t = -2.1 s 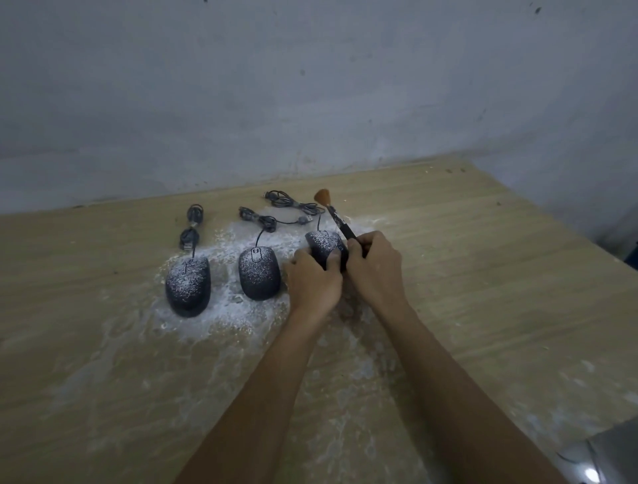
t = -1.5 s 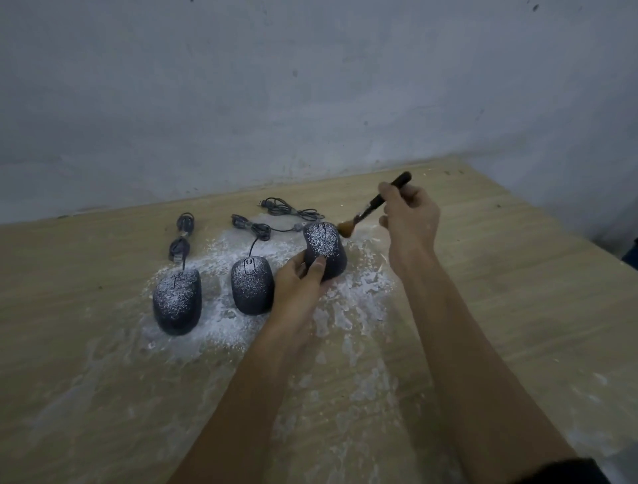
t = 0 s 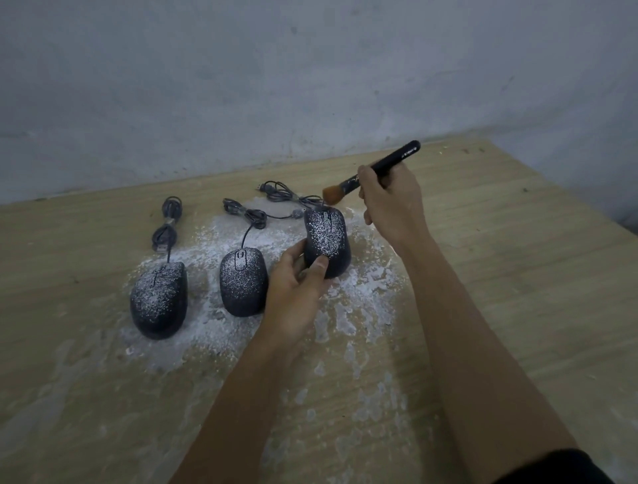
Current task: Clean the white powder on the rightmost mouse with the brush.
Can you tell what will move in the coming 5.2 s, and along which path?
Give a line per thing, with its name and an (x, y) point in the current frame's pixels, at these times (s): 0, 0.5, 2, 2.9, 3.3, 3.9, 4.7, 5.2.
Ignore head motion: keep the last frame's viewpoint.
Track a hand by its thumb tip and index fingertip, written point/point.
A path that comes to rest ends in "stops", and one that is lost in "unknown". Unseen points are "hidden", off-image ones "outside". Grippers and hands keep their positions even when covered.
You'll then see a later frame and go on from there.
black-handled makeup brush: (373, 172) (374, 167) (369, 175) (369, 166) (385, 190) (383, 179) (375, 195) (373, 196)
right hand: (362, 168)/(360, 187) (360, 166)/(355, 184) (354, 172)/(349, 185) (354, 167)/(349, 182) (370, 186)/(364, 198) (369, 172)/(361, 179) (361, 191)/(353, 204) (357, 189)/(349, 200)

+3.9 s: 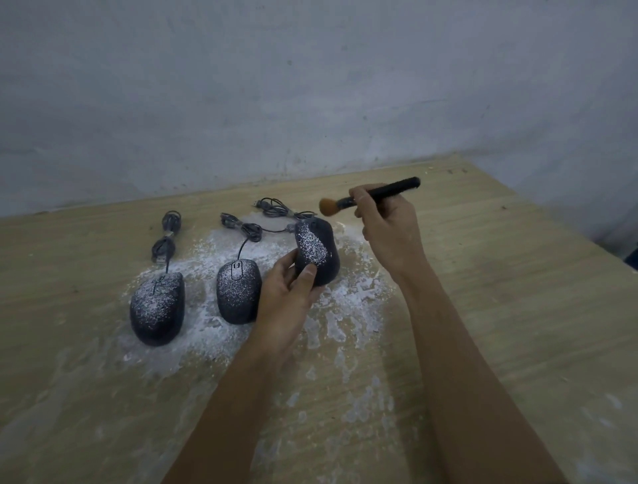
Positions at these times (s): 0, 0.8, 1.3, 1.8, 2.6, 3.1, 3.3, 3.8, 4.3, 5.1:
black-handled makeup brush: (370, 196) (363, 210) (361, 210) (360, 203) (365, 218) (377, 209) (383, 216) (379, 224) stops
left hand: (309, 269)/(302, 251) (311, 265)/(305, 251) (311, 267)/(307, 252) (311, 266)/(305, 250) (309, 265)/(310, 251) stops
right hand: (357, 189)/(350, 196) (350, 206)/(342, 218) (346, 204)/(339, 214) (347, 203)/(340, 213) (351, 217)/(345, 229) (367, 204)/(357, 212) (370, 211)/(360, 221) (367, 218)/(358, 231) (365, 226)/(358, 240) (368, 223)/(360, 239)

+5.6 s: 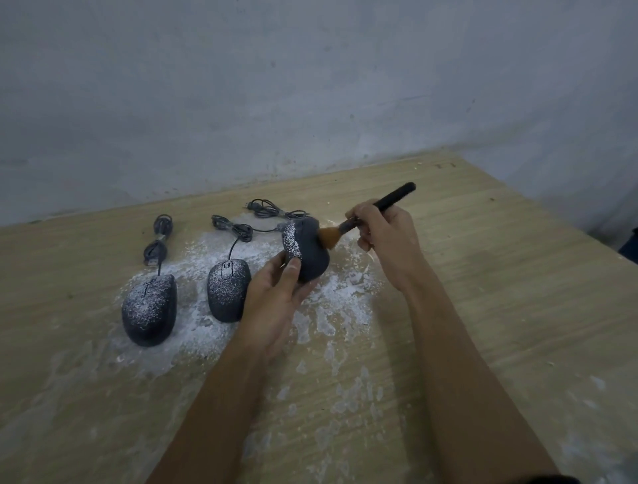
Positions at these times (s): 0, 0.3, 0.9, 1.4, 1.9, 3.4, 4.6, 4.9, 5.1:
black-handled makeup brush: (368, 213) (368, 207) (341, 189) (342, 180) (321, 187) (322, 190) (330, 186) (332, 184) (328, 193)
right hand: (355, 205)/(345, 216) (353, 203)/(346, 214) (325, 185)/(320, 197) (325, 178)/(319, 187) (308, 186)/(302, 189) (309, 191)/(302, 196) (313, 184)/(311, 193) (316, 182)/(312, 192) (314, 192)/(310, 196)

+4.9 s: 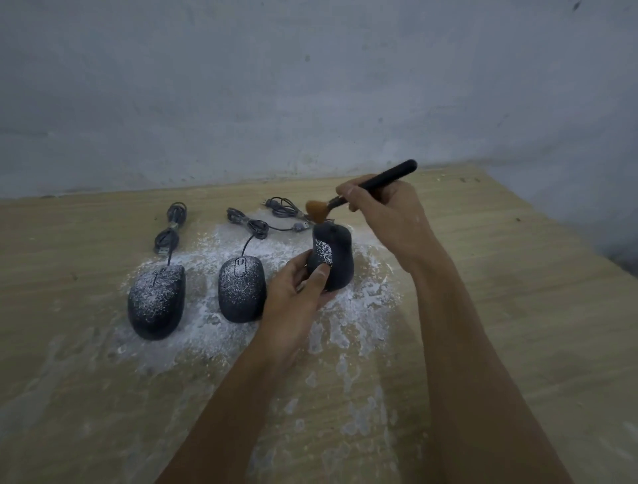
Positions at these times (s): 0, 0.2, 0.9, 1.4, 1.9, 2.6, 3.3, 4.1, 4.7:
black-handled makeup brush: (362, 188) (356, 197) (358, 195) (358, 203) (358, 216) (358, 215) (362, 240) (377, 190) (337, 202)
left hand: (323, 267)/(322, 249) (323, 264)/(323, 248) (323, 265)/(323, 250) (332, 273)/(327, 254) (330, 273)/(327, 253) (302, 265)/(323, 257) (307, 268)/(326, 261) (335, 269)/(321, 253) (342, 277)/(326, 254)
right hand: (344, 185)/(340, 194) (342, 194)/(337, 199) (344, 192)/(339, 200) (342, 201)/(337, 208) (340, 217)/(335, 225) (340, 219)/(336, 227) (345, 245)/(342, 255) (356, 188)/(352, 201) (322, 205)/(328, 217)

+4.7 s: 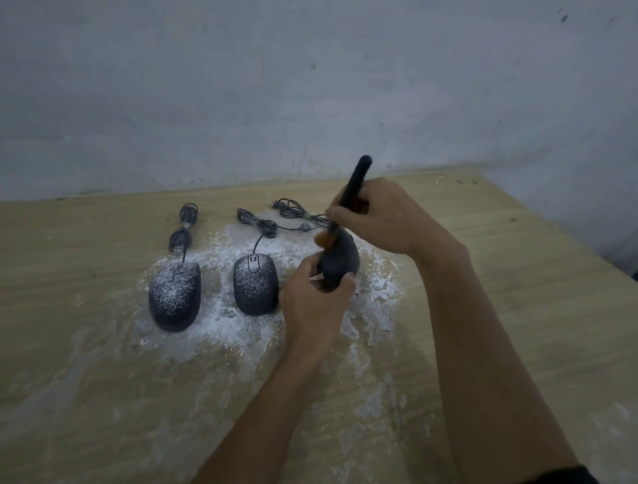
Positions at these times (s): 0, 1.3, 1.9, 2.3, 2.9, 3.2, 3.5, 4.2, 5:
black-handled makeup brush: (345, 202) (345, 227) (374, 195) (369, 212) (364, 226) (354, 233) (368, 236) (402, 215) (394, 219)
left hand: (351, 272)/(335, 251) (351, 272)/(338, 257) (337, 264)/(323, 252) (334, 265)/(310, 244) (341, 285)/(315, 252) (339, 288)/(318, 252) (344, 286)/(315, 252) (343, 281)/(319, 247) (332, 279)/(320, 253)
right hand: (332, 205)/(336, 216) (326, 232)/(331, 244) (356, 196)/(351, 206) (351, 214)/(348, 225) (345, 230)/(345, 243) (332, 236)/(335, 248) (349, 242)/(350, 253) (387, 208)/(380, 216) (380, 211)/(372, 221)

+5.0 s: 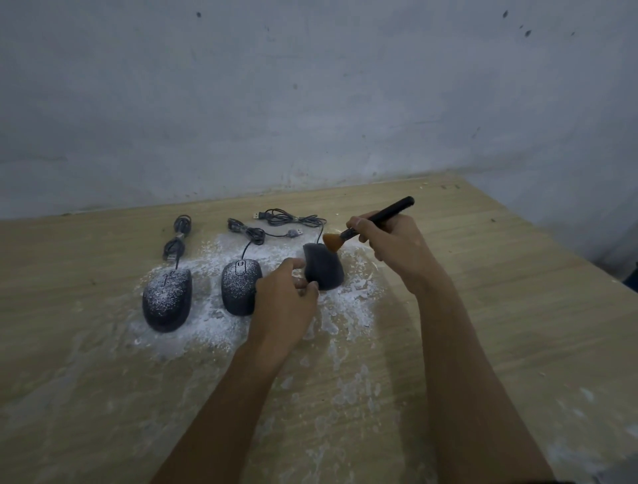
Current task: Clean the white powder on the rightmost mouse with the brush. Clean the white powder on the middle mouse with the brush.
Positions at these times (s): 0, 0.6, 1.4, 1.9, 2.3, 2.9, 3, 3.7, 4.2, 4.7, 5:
black wired mouse: (241, 286) (241, 286) (245, 269) (241, 265) stops
black-handled makeup brush: (369, 222) (309, 245) (292, 249) (280, 204) (282, 199) (279, 203) (275, 199) (277, 198) (272, 198) (276, 193) (285, 205)
left hand: (313, 280)/(303, 256) (227, 293)/(222, 289) (240, 278)/(226, 268) (234, 284)/(221, 264) (236, 285)/(224, 261) (237, 285)/(223, 261) (238, 285)/(223, 261) (234, 284)/(223, 262) stops
right hand: (355, 215)/(349, 224) (296, 240)/(292, 253) (279, 242)/(275, 252) (265, 201)/(264, 216) (266, 196)/(266, 207) (263, 202)/(266, 215) (259, 198)/(260, 209) (262, 197)/(262, 208) (257, 198)/(256, 206) (260, 195)/(259, 204) (271, 205)/(267, 213)

